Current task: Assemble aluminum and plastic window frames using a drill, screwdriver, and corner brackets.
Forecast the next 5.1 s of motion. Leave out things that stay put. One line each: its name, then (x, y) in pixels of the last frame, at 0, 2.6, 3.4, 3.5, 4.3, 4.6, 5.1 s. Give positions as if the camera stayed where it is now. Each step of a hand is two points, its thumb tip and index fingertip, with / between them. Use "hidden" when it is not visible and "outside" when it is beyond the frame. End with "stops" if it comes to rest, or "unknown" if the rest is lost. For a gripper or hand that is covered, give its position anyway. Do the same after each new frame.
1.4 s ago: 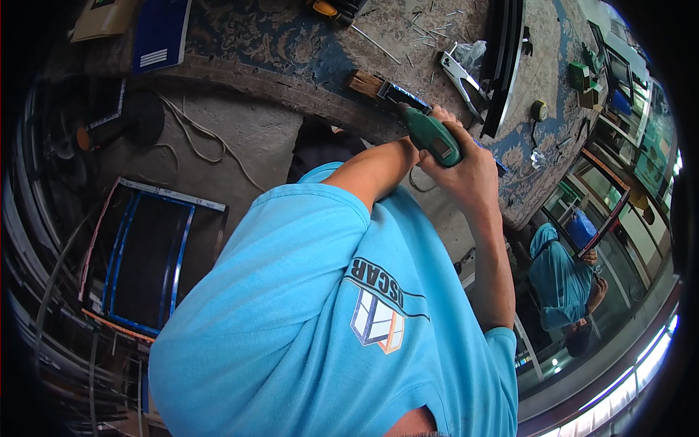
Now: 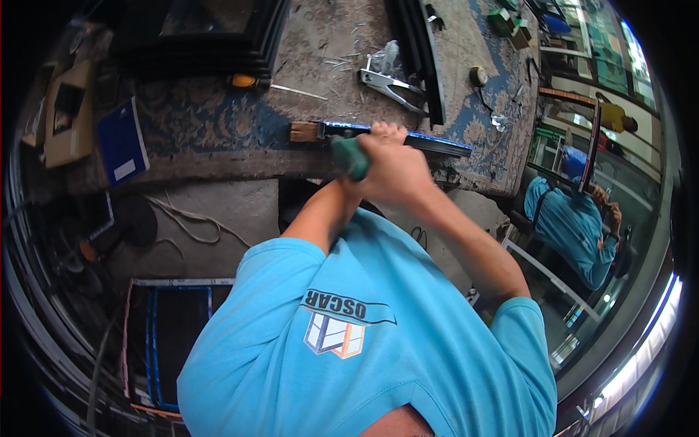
green electric drill: (351, 157) (481, 228) (484, 186) (484, 185) (483, 182) stops
long black aluminum profile with blue film: (406, 138) (465, 105) stops
long black aluminum profile with blue film: (430, 57) (373, 142) stops
left hand: (394, 143)/(393, 136) (365, 155)/(375, 129) (368, 145)/(374, 124) stops
right hand: (350, 171)/(362, 150) (489, 234)/(485, 223) (486, 192)/(490, 183) (485, 192)/(489, 182) (482, 190)/(487, 177) (483, 187)/(487, 174) (480, 187)/(486, 170)

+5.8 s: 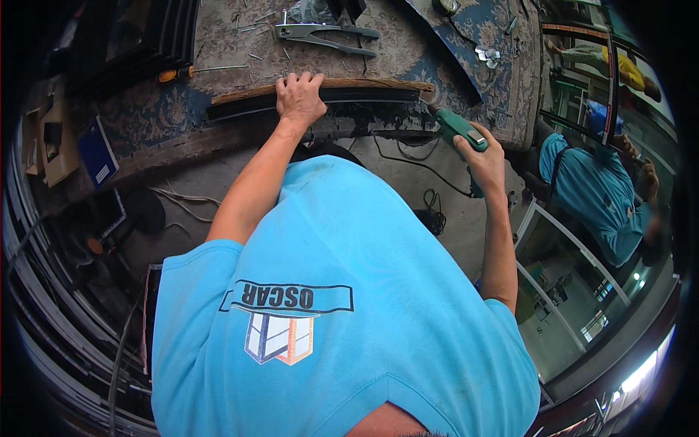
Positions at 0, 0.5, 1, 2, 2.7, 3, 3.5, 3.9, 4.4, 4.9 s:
green electric drill: (460, 130) (454, 133) (456, 132) (466, 126) (257, 125) (228, 124) (228, 128) (228, 130) (208, 128) (209, 131)
long black aluminum profile with blue film: (319, 96) (319, 94) (319, 94) (322, 92) (279, 99) (260, 102) (260, 104) (266, 99) hidden hidden
left hand: (314, 95)/(321, 80) (313, 95)/(320, 79) (315, 97)/(321, 79) (314, 93)/(321, 77) (343, 92)/(338, 82) (336, 91)/(332, 81) (342, 94)/(336, 85) (347, 95)/(345, 84) unknown
right hand: (456, 138)/(469, 126) (448, 142)/(464, 126) (452, 140)/(464, 126) (466, 121)/(468, 122) (268, 153)/(264, 101) (236, 148)/(231, 102) (235, 151)/(230, 104) (232, 153)/(230, 104) (219, 147)/(211, 110) (220, 147)/(207, 113)

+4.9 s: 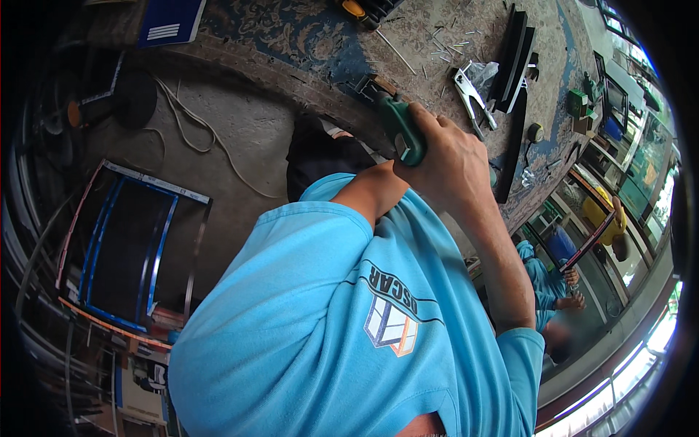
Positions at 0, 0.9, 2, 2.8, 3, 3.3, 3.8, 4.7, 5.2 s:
green electric drill: (402, 130) (406, 109) (400, 132) (383, 121) (389, 113) (415, 153) (492, 252) (494, 251) (498, 219)
long black aluminum profile with blue film: hidden hidden hidden hidden (459, 161) (442, 146) (470, 161) (502, 152) (502, 152)
short black aluminum profile: (508, 57) (508, 57) (508, 57) (508, 57) (508, 57) (508, 57) (508, 57) (519, 53) (518, 47)
short black aluminum profile: (520, 68) (520, 68) (520, 68) (520, 68) (520, 68) (520, 68) (520, 68) (521, 63) (519, 51)
right hand: (404, 154)/(414, 114) (399, 144)/(417, 106) (399, 163)/(414, 121) (385, 149)/(402, 118) (393, 141)/(410, 123) (408, 181)/(438, 138) (502, 277)/(508, 259) (482, 244)/(488, 250) (478, 199)/(494, 215)

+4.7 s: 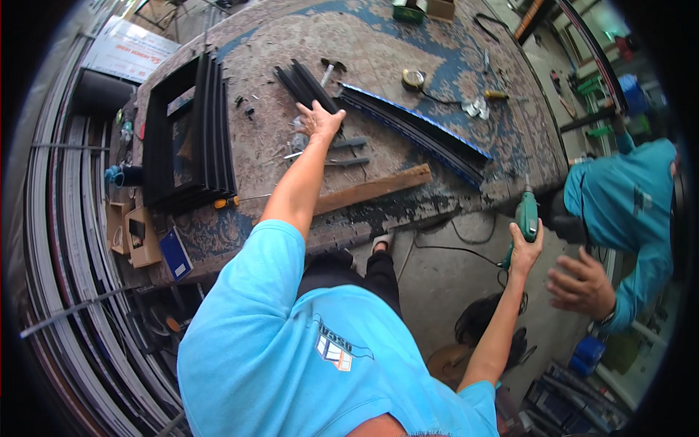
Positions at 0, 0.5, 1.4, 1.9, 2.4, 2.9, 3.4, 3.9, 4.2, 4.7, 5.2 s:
green electric drill: (526, 216) (511, 178) (651, 117) stops
short black aluminum profile: (299, 93) (288, 95) (316, 167) (305, 178) (301, 220) (342, 213) (351, 202) stops
short black aluminum profile: (316, 88) (301, 89) (335, 161) (374, 200) (333, 169) stops
left hand: (343, 112)/(319, 103) (313, 99)/(312, 101) (307, 215)/(311, 200) (294, 217)/(301, 206) (271, 252)/(276, 231) (315, 227)/(314, 204) (335, 211)/(327, 182) (347, 212)/(338, 191) (341, 214)/(332, 194) stops
right hand: (515, 223)/(536, 218) (494, 186)/(525, 178) (357, 182)/(362, 175) (373, 183)/(369, 190) (353, 159)/(333, 171) (389, 184)/(385, 186) (393, 185)/(393, 186) (432, 252)/(435, 249) (447, 280)/(448, 282) (431, 262)/(433, 261) (428, 270)/(428, 272)

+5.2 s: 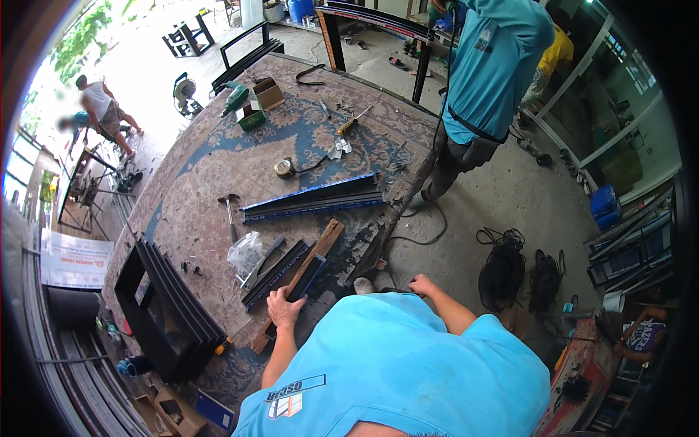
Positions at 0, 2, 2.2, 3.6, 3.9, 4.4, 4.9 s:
green electric drill: (437, 11) (437, 11) (437, 11) (371, 205) (390, 209) (376, 227) (377, 230)
right hand: (408, 286)/(411, 287) (409, 291)/(414, 288) (409, 291)/(412, 288) (388, 219)/(353, 203) (380, 248)/(361, 212) (351, 263)/(344, 237) (348, 270)/(339, 242)

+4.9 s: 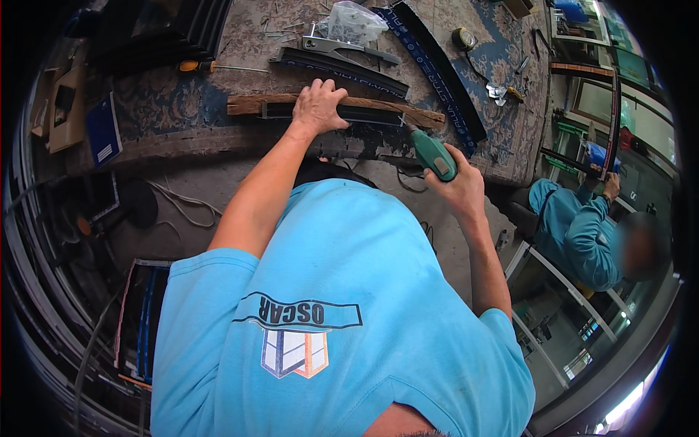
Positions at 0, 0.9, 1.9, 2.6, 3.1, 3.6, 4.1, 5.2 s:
green electric drill: (433, 154) (442, 152) (436, 156) (432, 157) (412, 148) (432, 148) (310, 132) (289, 122)
short black aluminum profile: (339, 113) (339, 117) (338, 113) (339, 115) (337, 116) (339, 112) (308, 111) (308, 115)
left hand: (343, 123)/(342, 99) (345, 126)/(343, 102) (343, 123)/(342, 99) (344, 123)/(343, 100) (344, 124)/(344, 100) (345, 122)/(343, 98) (354, 108)/(351, 104) (359, 118)/(354, 109)
right hand: (428, 173)/(445, 146) (444, 170)/(451, 138) (434, 176)/(449, 145) (432, 176)/(445, 143) (415, 164)/(429, 141) (426, 164)/(445, 145) (307, 160)/(316, 113) (277, 142)/(291, 109)

